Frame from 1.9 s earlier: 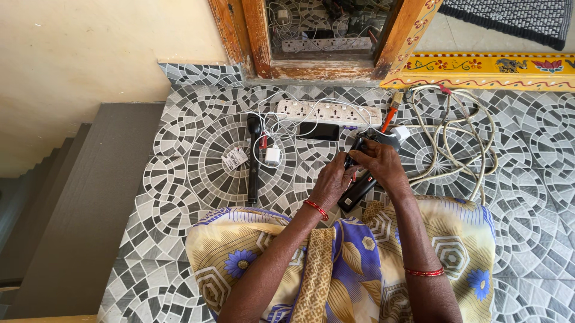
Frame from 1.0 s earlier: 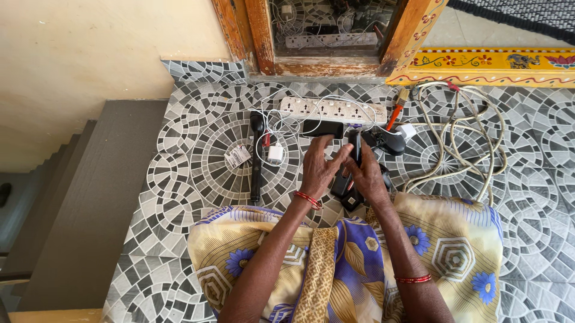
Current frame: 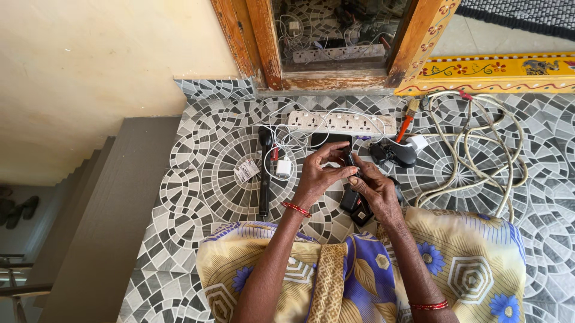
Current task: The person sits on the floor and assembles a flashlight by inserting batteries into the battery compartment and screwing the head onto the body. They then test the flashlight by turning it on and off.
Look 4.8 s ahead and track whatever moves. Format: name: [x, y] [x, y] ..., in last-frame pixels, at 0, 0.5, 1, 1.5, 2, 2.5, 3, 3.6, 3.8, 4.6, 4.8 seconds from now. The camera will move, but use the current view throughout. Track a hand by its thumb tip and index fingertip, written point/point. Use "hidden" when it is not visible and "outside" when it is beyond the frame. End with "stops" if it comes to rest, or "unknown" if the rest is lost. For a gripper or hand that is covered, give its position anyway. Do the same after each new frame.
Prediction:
slim black phone-like device: [350, 161] [353, 164] [356, 165] [366, 174] [365, 176] [362, 173] [368, 172] [367, 192] [359, 186] [366, 174] [364, 174]
left hand: [354, 170]/[348, 143] [356, 175]/[353, 147] [363, 175]/[356, 153] [367, 187]/[366, 158] [371, 180]/[363, 165] [369, 177]/[363, 161] [369, 174]/[369, 158] [373, 179]/[368, 151] [364, 173]/[358, 149] [331, 178]/[341, 167] [328, 179]/[337, 170]
right hand: [351, 180]/[355, 154] [356, 183]/[358, 159] [361, 184]/[362, 162] [368, 189]/[372, 164] [370, 188]/[366, 170] [369, 188]/[368, 167] [371, 186]/[368, 173] [375, 180]/[361, 171] [376, 181]/[354, 173] [369, 186]/[357, 165] [367, 185]/[357, 164]

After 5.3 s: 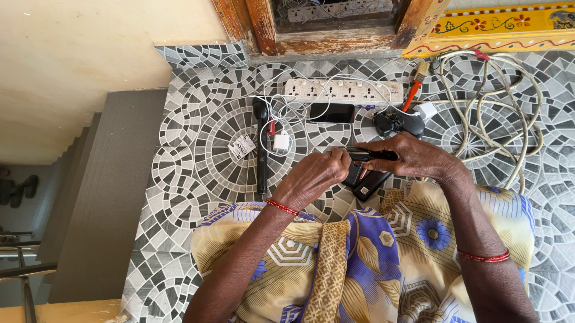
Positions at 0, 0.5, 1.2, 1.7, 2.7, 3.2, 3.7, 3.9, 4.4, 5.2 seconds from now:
slim black phone-like device: [369, 155] [354, 147] [344, 153] [346, 167] [345, 159] [345, 159] [344, 156] [345, 156] [348, 156] [340, 137]
left hand: [329, 161]/[335, 150] [335, 142]/[330, 124] [346, 165]/[342, 128] [345, 168]/[344, 135] [341, 156]/[325, 126] [338, 157]/[329, 134] [346, 157]/[336, 139] [347, 160]/[335, 140] [340, 152]/[335, 129] [343, 144]/[334, 114]
right hand: [368, 168]/[356, 146] [351, 162]/[353, 132] [347, 168]/[346, 144] [354, 170]/[350, 147] [343, 172]/[351, 150] [342, 172]/[348, 147] [347, 176]/[350, 155] [348, 176]/[350, 155] [342, 171]/[351, 146] [341, 162]/[349, 136]

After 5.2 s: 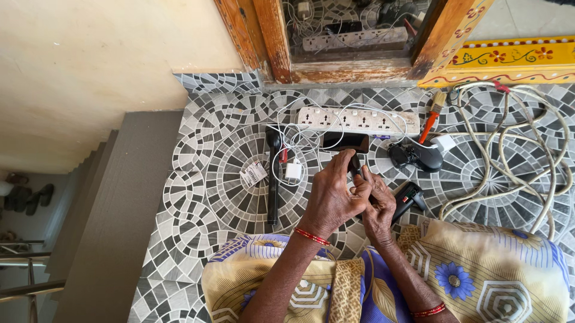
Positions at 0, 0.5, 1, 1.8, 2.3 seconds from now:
slim black phone-like device: [357, 170] [361, 178] [363, 173] [376, 184] [373, 190]
left hand: [360, 180]/[351, 150] [365, 179]/[360, 162] [364, 174]/[359, 169] [353, 185]/[370, 175] [358, 186]/[360, 162]
right hand: [356, 195]/[365, 168] [357, 192]/[365, 169] [359, 191]/[364, 171] [369, 201]/[374, 171] [363, 202]/[374, 174]

